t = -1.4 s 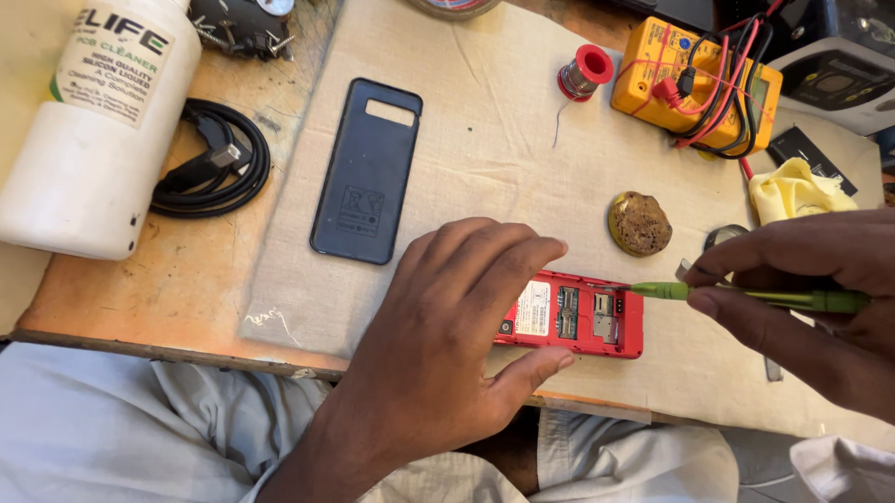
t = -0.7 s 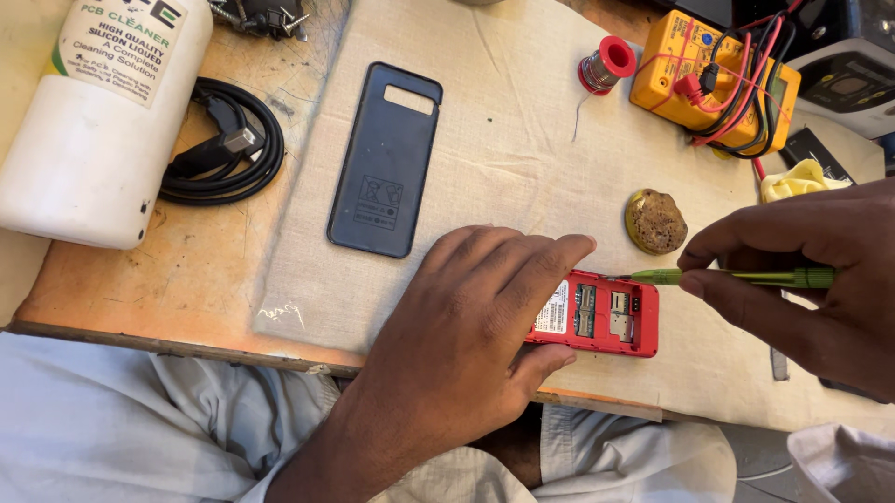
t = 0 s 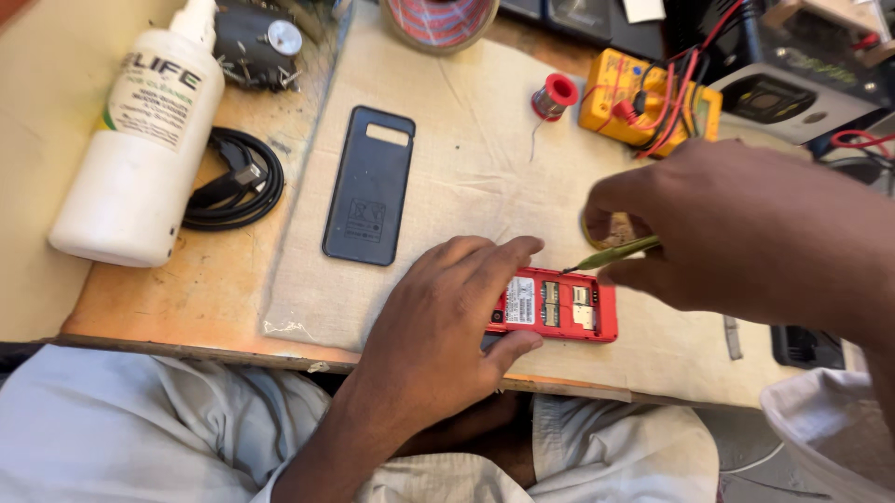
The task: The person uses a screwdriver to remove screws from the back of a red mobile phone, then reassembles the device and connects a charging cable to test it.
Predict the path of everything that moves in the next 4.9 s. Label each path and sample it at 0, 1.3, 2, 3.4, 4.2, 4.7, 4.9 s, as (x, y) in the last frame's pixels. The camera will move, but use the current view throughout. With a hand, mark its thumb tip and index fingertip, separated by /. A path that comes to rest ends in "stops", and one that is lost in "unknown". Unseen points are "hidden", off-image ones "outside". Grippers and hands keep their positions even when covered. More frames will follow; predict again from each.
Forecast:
red and black keypad phone: (545, 305) (538, 313) (536, 316) (516, 316) stops
green screwdriver: (629, 250) (581, 262) (576, 263) (551, 269) stops
left hand: (537, 344)/(532, 242) (523, 349)/(517, 258) (524, 353)/(514, 262) (504, 352)/(487, 234) stops
right hand: (624, 269)/(623, 254) (598, 271)/(617, 261) (586, 283)/(585, 253) (553, 285)/(574, 263) (562, 278)/(584, 262) (574, 270)/(600, 267) (550, 288)/(585, 264)

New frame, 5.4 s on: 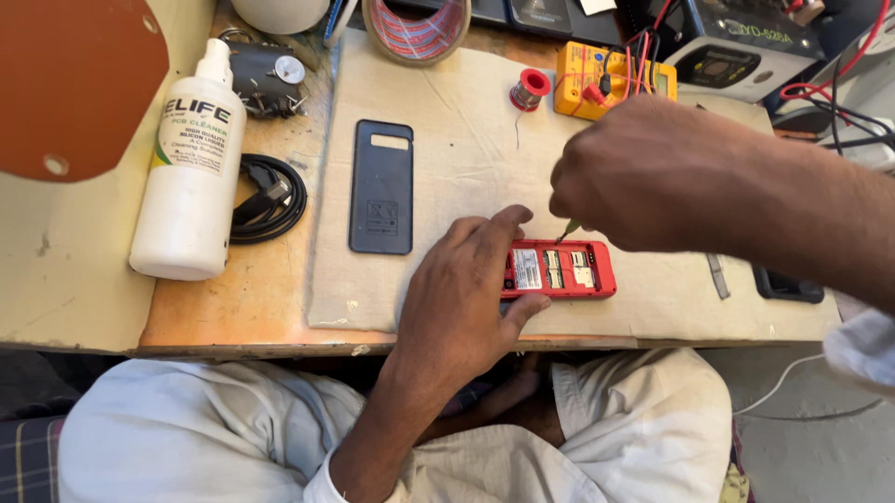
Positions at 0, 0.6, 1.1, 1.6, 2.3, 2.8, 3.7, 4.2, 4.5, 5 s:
red and black keypad phone: (552, 270) (569, 275) (572, 274) (578, 273) (556, 215) (497, 219) (473, 262) (492, 263) (483, 260) (492, 229)
green screwdriver: (573, 226) (569, 189) (627, 203) stops
black phone battery: (715, 126) (715, 126) (715, 126) (715, 126) (715, 126) (700, 125) (752, 163) (718, 154) (729, 151) (661, 179)
left hand: (544, 304)/(516, 210) (561, 308)/(534, 223) (561, 315)/(553, 220) (598, 278)/(558, 207) (558, 261)/(535, 194) (496, 242)/(478, 177) (499, 260)/(490, 181) (456, 205)/(511, 178) (445, 203)/(505, 180) (464, 166)/(534, 166)
right hand: (596, 212)/(598, 208) (539, 201)/(535, 164) outside (602, 335)/(614, 258) (573, 273)/(564, 200) (710, 155)/(720, 116) (733, 169)/(762, 115) (716, 181)/(731, 121) (727, 168)/(732, 125) (688, 182)/(702, 117)

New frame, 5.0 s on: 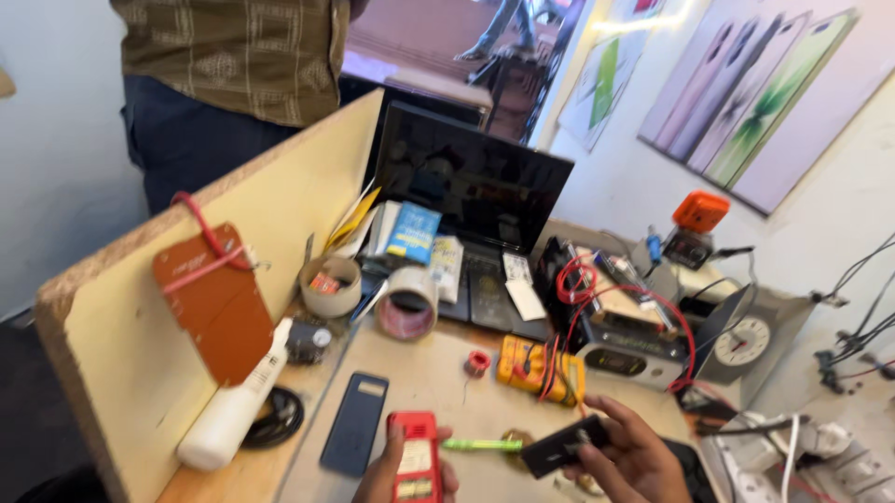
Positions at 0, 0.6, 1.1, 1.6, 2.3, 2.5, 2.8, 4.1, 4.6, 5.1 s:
red and black keypad phone: (415, 472) outside outside outside outside outside (323, 490) outside outside outside
black phone battery: (565, 446) outside outside outside outside outside (338, 492) hidden hidden hidden
dark phone back cover: (355, 423) (355, 423) (355, 423) (355, 423) (355, 423) (358, 414) (404, 442) outside outside outside
left hand: (397, 412)/(459, 420) (411, 448)/(478, 476) (416, 451)/(476, 494) (393, 445)/(470, 471) (301, 482)/(356, 448) (238, 485)/(303, 445) (284, 454)/(332, 414) (369, 446)/(435, 409) (428, 461)/(441, 416) outside
right hand: (586, 450)/(589, 396) outside/(486, 456) outside/(454, 471) outside/(444, 487) (386, 427)/(409, 411) (338, 445)/(378, 431) (431, 444)/(430, 396) outside outside (410, 428)/(443, 463)

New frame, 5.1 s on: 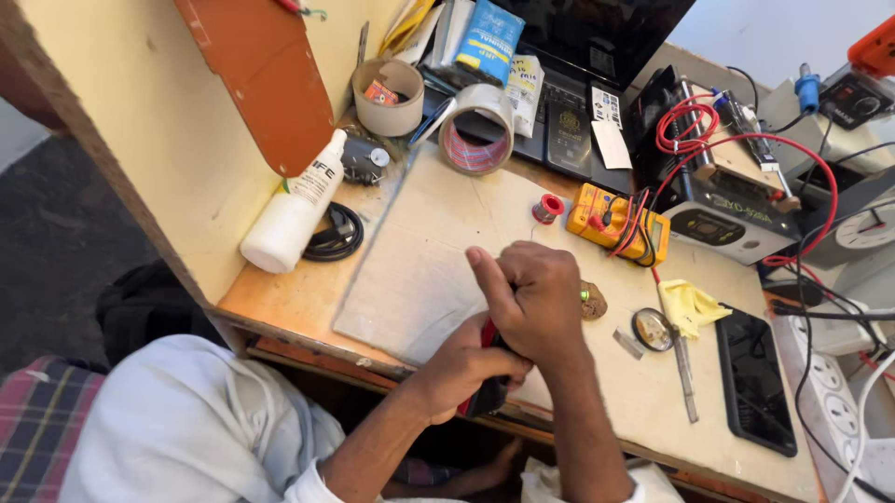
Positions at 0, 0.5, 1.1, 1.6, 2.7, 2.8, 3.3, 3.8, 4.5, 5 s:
red and black keypad phone: (487, 366) (525, 353) (573, 348) (566, 351) (547, 367) (547, 343) (553, 341) (517, 342) (495, 310) (577, 295)
dark phone back cover: (492, 384) (523, 372) (562, 357) (561, 344) hidden hidden hidden hidden hidden hidden
left hand: (521, 362)/(528, 342) (536, 391)/(544, 372) (556, 401)/(540, 386) (535, 398)/(532, 322) (551, 398)/(552, 365) (549, 372)/(551, 340) (525, 355)/(536, 321) (492, 357)/(501, 314) (508, 314)/(511, 272) (509, 310)/(507, 287)
right hand: (474, 253)/(503, 289) (524, 252)/(551, 316) (652, 249)/(601, 318) (683, 283)/(598, 318) (625, 321)/(599, 292) (593, 317)/(572, 295) (587, 339)/(576, 310) (551, 374)/(561, 340) (510, 337)/(518, 308) (585, 328)/(583, 276)

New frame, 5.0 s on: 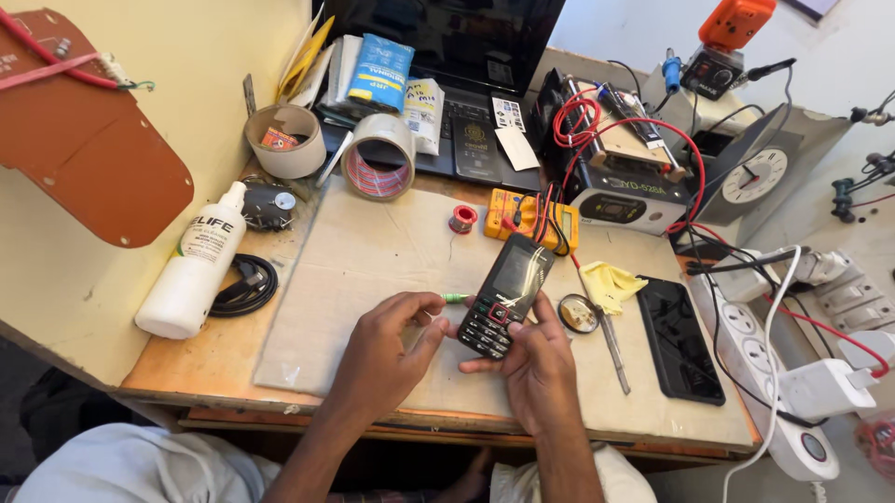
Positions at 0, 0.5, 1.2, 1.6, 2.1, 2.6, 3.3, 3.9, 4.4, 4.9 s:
red and black keypad phone: (505, 298) (444, 318) (468, 320) (469, 321) (470, 319) (410, 308) (388, 302) (371, 313) (376, 318) (394, 312)
white charging cable: (773, 419) (773, 419) (773, 419) (773, 419) (773, 419) (773, 419) (719, 495) outside (712, 477) (697, 479)
left hand: (443, 325)/(439, 303) (439, 330)/(455, 298) (467, 354)/(476, 303) (459, 351)/(476, 302) (464, 351)/(473, 303) (437, 335)/(425, 297) (410, 333)/(404, 281) (381, 341)/(387, 316) (389, 342)/(387, 313) (411, 330)/(411, 297)
right hand: (516, 327)/(509, 278) (467, 356)/(471, 295) (482, 353)/(474, 298) (483, 360)/(480, 298) (476, 365)/(482, 298) (466, 384)/(477, 298) outside outside outside unknown

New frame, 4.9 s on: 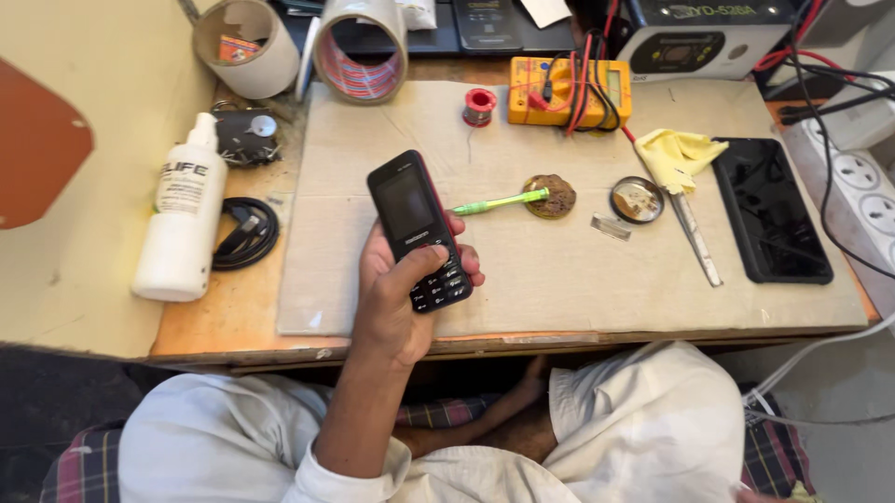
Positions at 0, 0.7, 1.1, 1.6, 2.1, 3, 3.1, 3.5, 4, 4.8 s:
red and black keypad phone: (418, 232) (404, 224) (407, 222) (402, 229) (411, 236) (481, 299) (484, 297) (488, 287) (495, 269) (550, 286)
white charging cable: (790, 359) (741, 414) (712, 396) (696, 399) (685, 397) (545, 320) (548, 312) (548, 290) (593, 249) (616, 310)
left hand: (441, 250)/(435, 212) (417, 230)/(427, 204) (420, 227)/(416, 196) (388, 220)/(404, 191) (397, 227)/(426, 203) (496, 337)/(491, 279) (495, 340)/(490, 283) (501, 315)/(491, 280) (512, 301)/(507, 251) (573, 328)/(575, 278)

